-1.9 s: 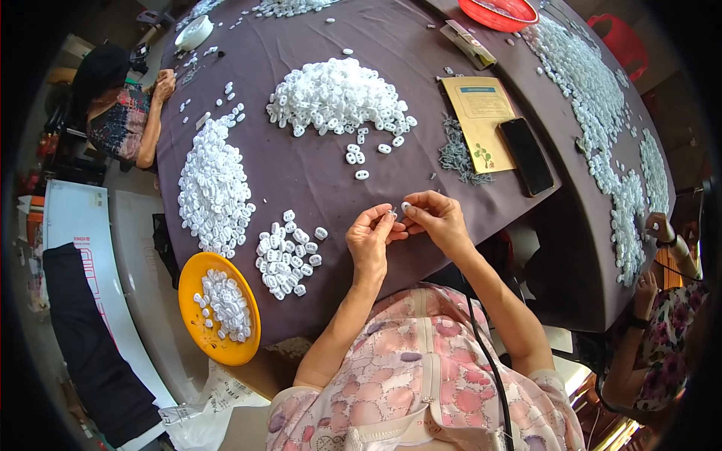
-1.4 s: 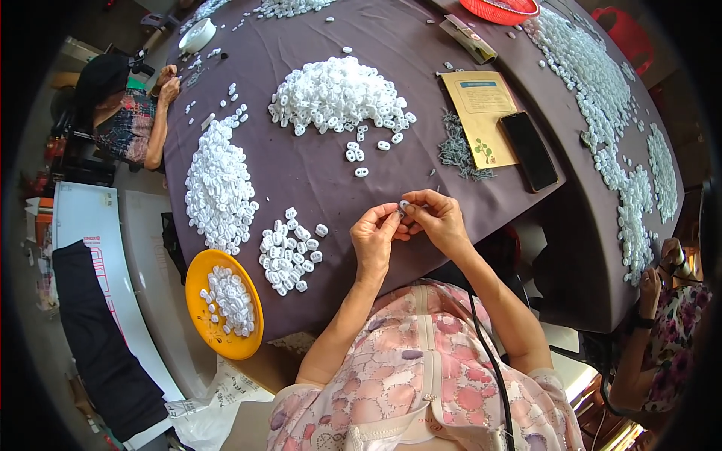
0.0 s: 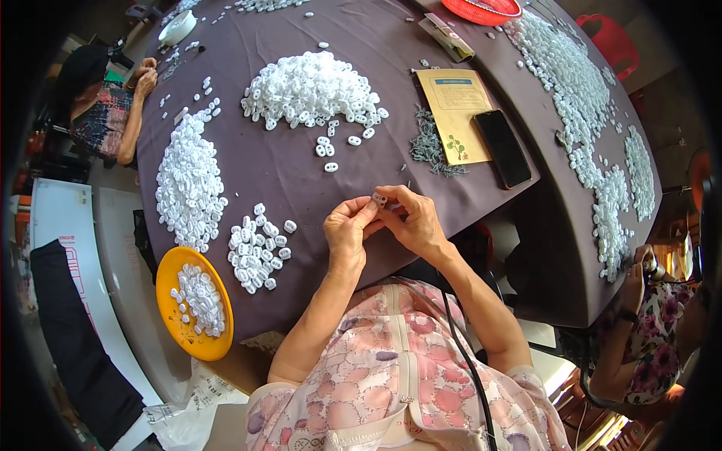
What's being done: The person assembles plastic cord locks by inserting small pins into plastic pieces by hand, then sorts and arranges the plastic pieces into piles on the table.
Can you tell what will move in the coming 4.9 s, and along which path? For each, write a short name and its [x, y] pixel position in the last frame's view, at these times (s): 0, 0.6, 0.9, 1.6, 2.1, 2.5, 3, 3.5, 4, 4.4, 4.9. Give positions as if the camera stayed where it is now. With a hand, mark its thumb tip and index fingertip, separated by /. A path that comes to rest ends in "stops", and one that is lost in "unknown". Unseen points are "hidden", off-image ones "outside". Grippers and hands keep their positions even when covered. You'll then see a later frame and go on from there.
white oval cord lock housing: [379, 200] [383, 206] [382, 210] [382, 215] [379, 216] [316, 220] [299, 227] [283, 233] stops
small white cord lock plunger: [331, 131] [331, 131] [331, 131] [331, 131] [331, 131] [331, 131] [331, 131] [331, 131] [344, 152] [355, 171] [370, 198]
left hand: [370, 200]/[370, 197] [370, 199]/[372, 198] [371, 201]/[373, 202] [375, 207]/[376, 211] [374, 210]/[374, 213] [308, 214]/[309, 206] [283, 223]/[283, 222] [381, 205]/[382, 202] [335, 136]/[330, 137] [335, 135]/[332, 134] [373, 199]/[367, 194]
right hand: [382, 210]/[380, 189] [376, 215]/[379, 194] [375, 218]/[379, 200] [377, 224]/[381, 208] [378, 221]/[379, 209] [402, 200]/[403, 189] [424, 185]/[421, 179] [419, 187]/[420, 184] [420, 184]/[422, 182] [418, 183]/[420, 182] [408, 191]/[409, 187]

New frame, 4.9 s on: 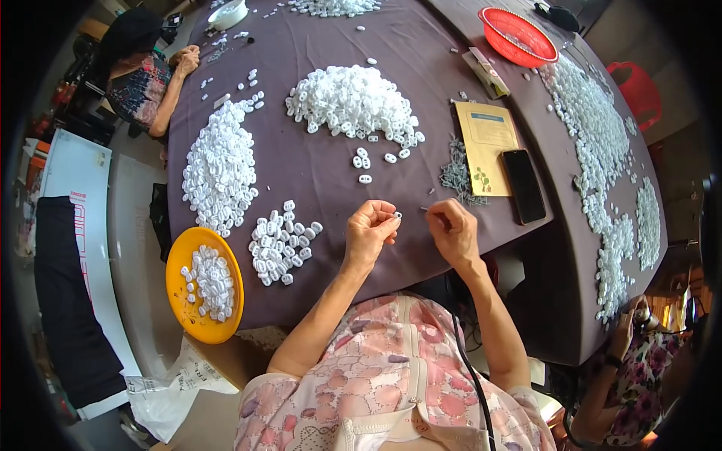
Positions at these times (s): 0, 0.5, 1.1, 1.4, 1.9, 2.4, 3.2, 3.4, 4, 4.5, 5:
white oval cord lock housing: [364, 178] [364, 178] [364, 178] [364, 178] [364, 178] [364, 178] [406, 196] [411, 213] [411, 216] [403, 215] [409, 217]
small white cord lock plunger: [397, 215] [409, 235] [405, 233] [405, 231] [406, 233] [391, 223] [388, 218] [403, 221] [404, 220] hidden hidden
small grey metal spring pin: [425, 209] [417, 221] [407, 235] [407, 235] hidden hidden [390, 216] [405, 220] hidden hidden hidden
left hand: [398, 218]/[394, 211] [408, 232]/[410, 228] [401, 229]/[405, 233] [402, 229]/[405, 232] [405, 233]/[407, 237] [389, 222]/[394, 223] [384, 219]/[386, 217] [398, 218]/[400, 219] [400, 219]/[402, 222] [400, 215]/[404, 219] [402, 215]/[407, 217]
right hand: [431, 215]/[433, 212] [415, 223]/[416, 227] [412, 229]/[410, 228] [412, 230]/[412, 229] [411, 237]/[411, 229] [399, 219]/[399, 214] [404, 195]/[406, 195] [415, 212]/[414, 207] [415, 216]/[412, 211] [408, 220]/[406, 213] [410, 228]/[412, 212]

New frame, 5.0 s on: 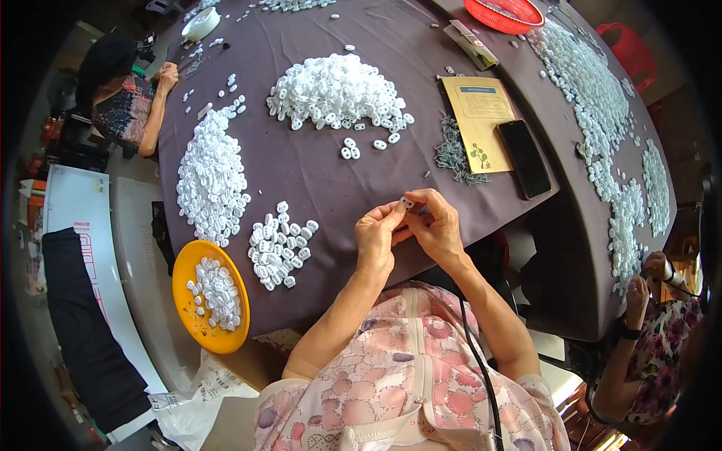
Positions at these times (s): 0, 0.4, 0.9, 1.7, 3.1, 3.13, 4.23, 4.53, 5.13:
white oval cord lock housing: [406, 203] [404, 207] [411, 216] [409, 220] [343, 232] [339, 233] [324, 237] stops
left hand: [399, 201]/[405, 203] [400, 202]/[404, 205] [403, 206]/[410, 211] [398, 212]/[405, 217] [343, 225]/[346, 232] [337, 226]/[338, 235] [416, 200]/[420, 204] [415, 193]/[418, 200] [410, 198]/[416, 209]
right hand: [409, 214]/[409, 196] [407, 215]/[404, 196] [405, 221]/[405, 204] [404, 227]/[405, 212] [430, 193]/[429, 187] [430, 193]/[429, 188] [429, 207]/[432, 200] [435, 197]/[433, 189] [416, 209]/[418, 205]

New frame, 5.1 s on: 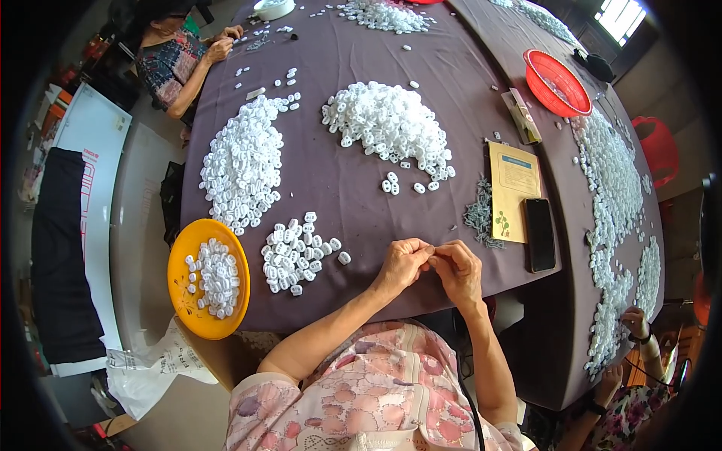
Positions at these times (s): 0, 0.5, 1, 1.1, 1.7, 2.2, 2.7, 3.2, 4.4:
small white cord lock plunger: [405, 165] hidden hidden hidden [434, 250] [428, 254] [431, 251] [433, 255] [396, 241]
left hand: [432, 244]/[434, 255] [406, 174]/[405, 173] [403, 164]/[402, 161] [402, 162]/[400, 161] [426, 245]/[432, 240] [423, 252]/[428, 253] [423, 251]/[428, 253] [430, 254]/[432, 255] [399, 240]/[398, 238]
right hand: [436, 255]/[438, 252] [436, 251]/[439, 251] [434, 251]/[438, 249] [433, 252]/[437, 249] [440, 249]/[438, 250] [439, 255]/[435, 256] [436, 256]/[435, 258] [438, 259]/[438, 261] [412, 235]/[410, 228]

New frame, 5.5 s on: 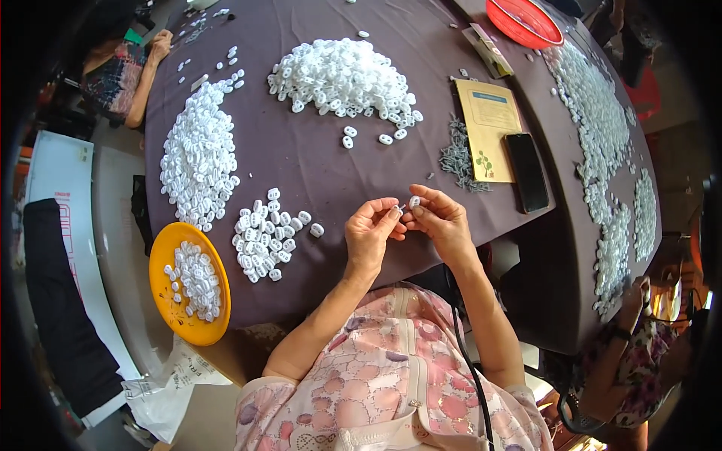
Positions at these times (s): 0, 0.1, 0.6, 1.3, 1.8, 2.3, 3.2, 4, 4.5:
white oval cord lock housing: [414, 202] [415, 201] [413, 206] [405, 207] [408, 204] [411, 206] [409, 212] [408, 216] [408, 220]
right hand: [417, 206]/[412, 187] [418, 204]/[412, 187] [414, 207]/[408, 197] [408, 210]/[406, 204] [408, 213]/[410, 199] [408, 217]/[411, 195] [407, 217]/[407, 198] [405, 220]/[405, 204] [408, 222]/[405, 207]

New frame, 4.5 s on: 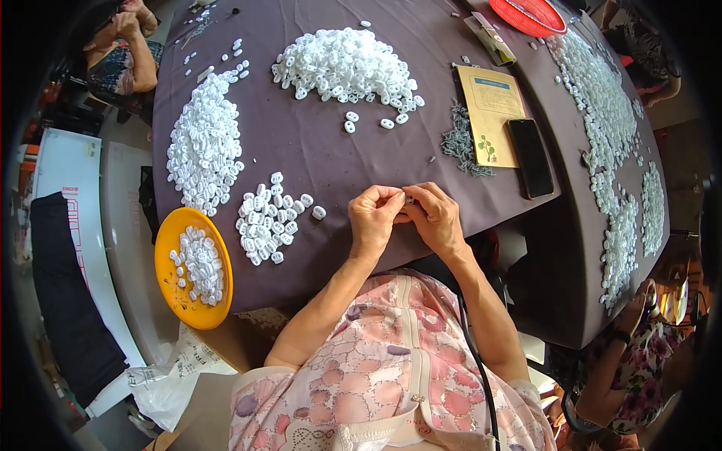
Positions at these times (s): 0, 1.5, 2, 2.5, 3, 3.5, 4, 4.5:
white oval cord lock housing: [408, 201] hidden hidden hidden [304, 194] stops
small white cord lock plunger: hidden hidden hidden hidden [391, 147] [400, 186] [404, 193] [401, 195]
left hand: [400, 190]/[404, 192] [306, 184]/[304, 186] [360, 109]/[357, 108] [379, 103]/[374, 100] [385, 140]/[386, 143] [398, 183]/[397, 181] [397, 189]/[399, 184] [397, 191]/[400, 188]
right hand: [409, 204]/[407, 189] [426, 191]/[427, 188] [429, 186]/[430, 184] [429, 183]/[430, 181] [432, 181]/[432, 179] [405, 192]/[406, 192] stops

